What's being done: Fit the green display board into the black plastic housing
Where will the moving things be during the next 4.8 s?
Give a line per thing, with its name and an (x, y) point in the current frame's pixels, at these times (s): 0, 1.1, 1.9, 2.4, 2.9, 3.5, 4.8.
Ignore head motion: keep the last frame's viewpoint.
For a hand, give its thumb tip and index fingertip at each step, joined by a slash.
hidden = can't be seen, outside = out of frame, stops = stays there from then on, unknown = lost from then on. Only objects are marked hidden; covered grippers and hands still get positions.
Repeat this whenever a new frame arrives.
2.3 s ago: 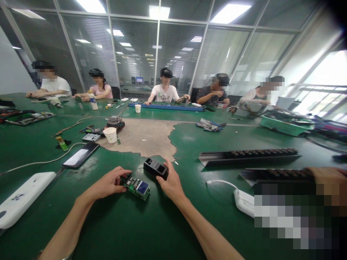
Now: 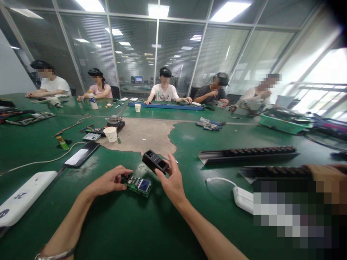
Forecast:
black plastic housing: (156, 163) (140, 175) (137, 184) (137, 185) (142, 171) (151, 171) (138, 183)
right hand: (158, 170)/(168, 153) (147, 185)/(154, 160) (146, 195)/(148, 167) (136, 204)/(147, 170) (148, 186)/(162, 161) (155, 178)/(160, 159) (142, 193)/(148, 168)

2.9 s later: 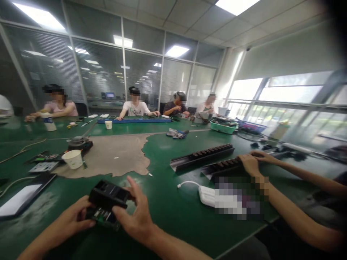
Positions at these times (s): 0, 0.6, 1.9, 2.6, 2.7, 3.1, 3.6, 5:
black plastic housing: (109, 196) (123, 193) (106, 211) (100, 224) (103, 221) (107, 208) (131, 200) (101, 224)
green display board: (104, 217) (104, 217) hidden (104, 226) (107, 224) (100, 231) (101, 227) (105, 227)
left hand: (95, 219)/(103, 205) (94, 222)/(98, 212) (90, 216)/(92, 211) (89, 210)/(96, 204) (88, 211)/(96, 204) (83, 219)/(98, 205) (88, 229)/(100, 207) (86, 214)/(98, 205)
right hand: (117, 212)/(130, 179) (127, 200)/(132, 177) (110, 223)/(117, 190) (107, 238)/(115, 202) (107, 236)/(118, 200) (112, 220)/(128, 187) (134, 208)/(141, 185) (108, 240)/(114, 202)

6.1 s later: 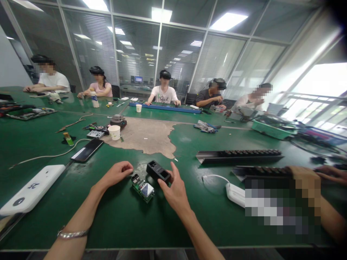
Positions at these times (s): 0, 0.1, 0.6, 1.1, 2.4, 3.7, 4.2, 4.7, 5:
black plastic housing: (158, 173) (160, 174) (160, 175) (147, 178) (145, 183) (154, 174) (144, 181) (144, 191) (142, 192)
left hand: (132, 170)/(133, 171) (133, 169)/(132, 171) (129, 161)/(129, 164) (131, 165)/(131, 169) (127, 196)/(120, 171) (137, 201)/(126, 178) unknown
right hand: (162, 179)/(172, 162) (163, 180)/(172, 163) (162, 183)/(171, 166) (151, 188)/(161, 165) (149, 195)/(160, 171) (159, 186)/(169, 165) (145, 198)/(157, 172) (150, 204)/(160, 177) (144, 204)/(154, 179)

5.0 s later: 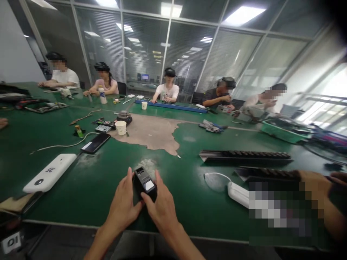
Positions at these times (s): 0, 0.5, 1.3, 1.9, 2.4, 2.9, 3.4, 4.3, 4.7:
black plastic housing: (146, 182) (145, 182) (149, 175) (151, 174) (149, 168) (163, 159) (171, 164) (151, 157) (149, 157)
green display board: (147, 185) (145, 185) (148, 178) (150, 177) (150, 174) (150, 171) (146, 163) stops
left hand: (142, 194)/(132, 169) (139, 192)/(136, 165) (142, 186)/(140, 159) (145, 184)/(145, 157) (146, 179)/(139, 153) (150, 184)/(141, 152) (146, 175)/(142, 146) (144, 173)/(138, 145) (145, 172)/(139, 145)
right hand: (147, 193)/(157, 171) (143, 194)/(156, 174) (145, 186)/(159, 167) (146, 184)/(161, 168) (146, 178)/(160, 163) (161, 167)/(177, 155) (168, 170)/(182, 160) (148, 163)/(163, 150) (145, 164)/(161, 151)

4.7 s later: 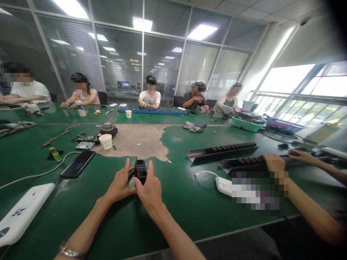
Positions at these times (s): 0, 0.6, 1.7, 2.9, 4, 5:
black plastic housing: (140, 170) (139, 175) (159, 171) (146, 167) (140, 168) (158, 166)
green display board: (137, 179) (140, 179) (140, 175) (138, 176) (140, 172) (141, 175)
left hand: (138, 186)/(128, 159) (134, 188)/(134, 164) (140, 187)/(134, 159) (138, 185)/(136, 161) (137, 176)/(137, 166) (137, 177)/(138, 166)
right hand: (137, 178)/(151, 161) (136, 185)/(149, 168) (156, 181)/(167, 163) (146, 173)/(149, 171) (137, 173)/(145, 169) (157, 169)/(163, 167)

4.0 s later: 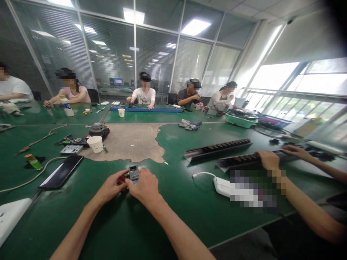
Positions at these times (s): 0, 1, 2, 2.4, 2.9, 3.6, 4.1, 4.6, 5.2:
black plastic housing: (134, 174) (154, 170) (135, 172) (134, 179) (135, 179) (151, 177) (151, 178) (149, 172) (136, 173)
left hand: (130, 183)/(131, 171) (130, 184)/(131, 171) (129, 184)/(129, 167) (128, 185)/(128, 167) (129, 184)/(130, 170) (129, 184)/(130, 171) (130, 195)/(129, 165) (135, 189)/(128, 161) (128, 182)/(126, 163)
right hand: (130, 179)/(139, 174) (152, 174)/(159, 171) (132, 179)/(138, 172) (129, 188)/(140, 179) (132, 188)/(139, 184) (149, 185)/(155, 183) (150, 188)/(156, 183) (148, 182)/(151, 183) (133, 183)/(142, 181)

